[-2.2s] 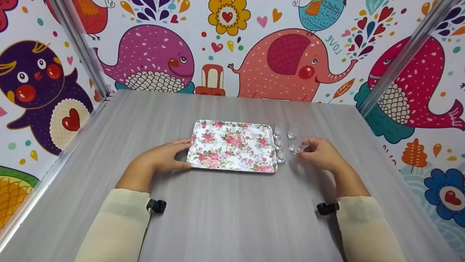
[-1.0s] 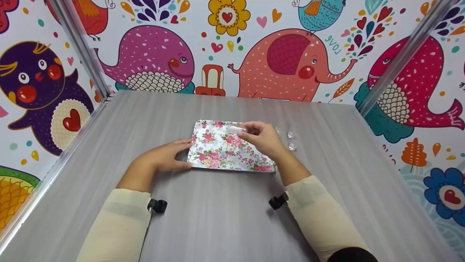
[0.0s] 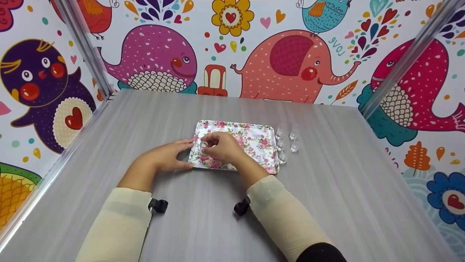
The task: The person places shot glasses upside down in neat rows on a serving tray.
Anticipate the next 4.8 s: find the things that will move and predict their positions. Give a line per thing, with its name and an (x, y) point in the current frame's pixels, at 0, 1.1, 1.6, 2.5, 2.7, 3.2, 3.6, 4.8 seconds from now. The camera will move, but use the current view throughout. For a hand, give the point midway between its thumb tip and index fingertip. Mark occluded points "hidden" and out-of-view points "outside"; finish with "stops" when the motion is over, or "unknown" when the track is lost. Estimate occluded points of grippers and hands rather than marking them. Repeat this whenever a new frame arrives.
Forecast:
right hand: (201, 150) (225, 136) (247, 132) (285, 132) (292, 133) (298, 138) (295, 148) (296, 146)

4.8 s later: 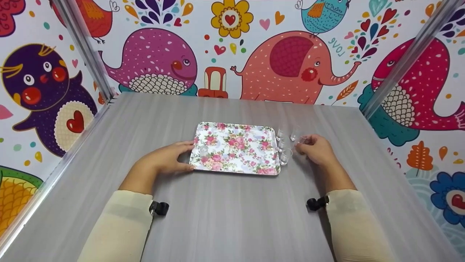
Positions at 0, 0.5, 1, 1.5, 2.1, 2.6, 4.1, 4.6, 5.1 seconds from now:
clear shot glass: (300, 143) (293, 134) (269, 129) (240, 128) (221, 126) (216, 131) (215, 150) stops
right hand: (297, 147) (290, 140) (265, 138) (235, 137) (217, 136) (216, 135) (221, 143) (250, 126) (283, 117)

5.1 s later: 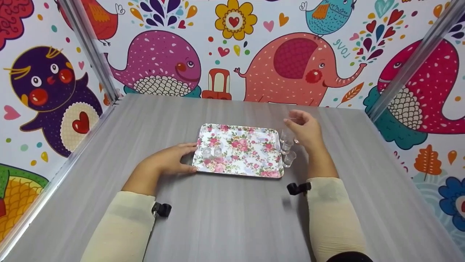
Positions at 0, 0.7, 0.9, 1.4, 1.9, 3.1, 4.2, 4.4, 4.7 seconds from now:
clear shot glass: (298, 138) (298, 138) (298, 138) (299, 137) (299, 136) (284, 119) (249, 122) (241, 124) (238, 129)
right hand: (287, 119) (299, 131) (298, 136) (297, 143) (298, 140) (282, 124) (247, 131) (242, 133) (239, 135)

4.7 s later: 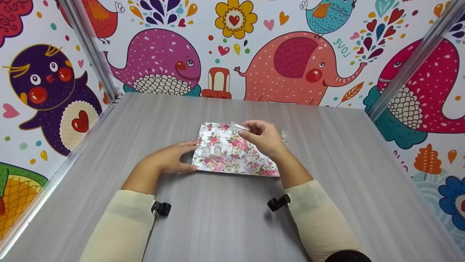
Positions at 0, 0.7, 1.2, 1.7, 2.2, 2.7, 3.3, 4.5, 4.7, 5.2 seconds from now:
clear shot glass: (238, 128) (235, 143) (229, 151) stops
right hand: (239, 134) (231, 147) (228, 154) (230, 150) (252, 150) (277, 153) (287, 152) (287, 167) stops

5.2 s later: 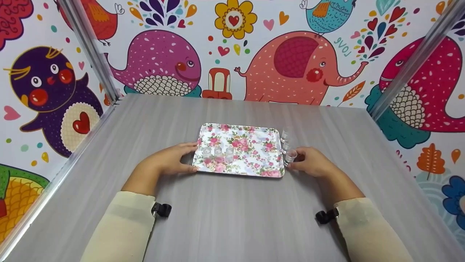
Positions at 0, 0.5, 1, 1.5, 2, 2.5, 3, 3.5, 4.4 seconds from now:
clear shot glass: (291, 156) (289, 150) (276, 141) (258, 135) (245, 134) (243, 135) (248, 139) (242, 150) (241, 153)
right hand: (288, 167) (284, 160) (271, 152) (253, 145) (243, 145) (244, 139) (244, 143) (239, 152) (244, 148)

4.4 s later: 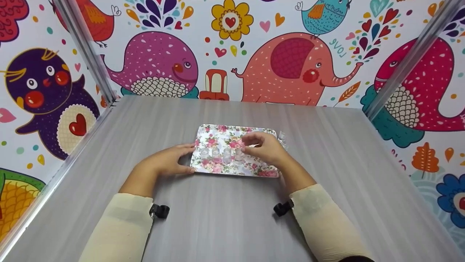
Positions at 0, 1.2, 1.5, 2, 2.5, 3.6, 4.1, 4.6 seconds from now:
clear shot glass: (284, 147) (284, 147) (284, 147) (285, 145) (285, 145) (285, 140) (281, 137) (271, 138)
right hand: (242, 148) (284, 140) (287, 140) (283, 151) (282, 152) (282, 147) (277, 145) (266, 148)

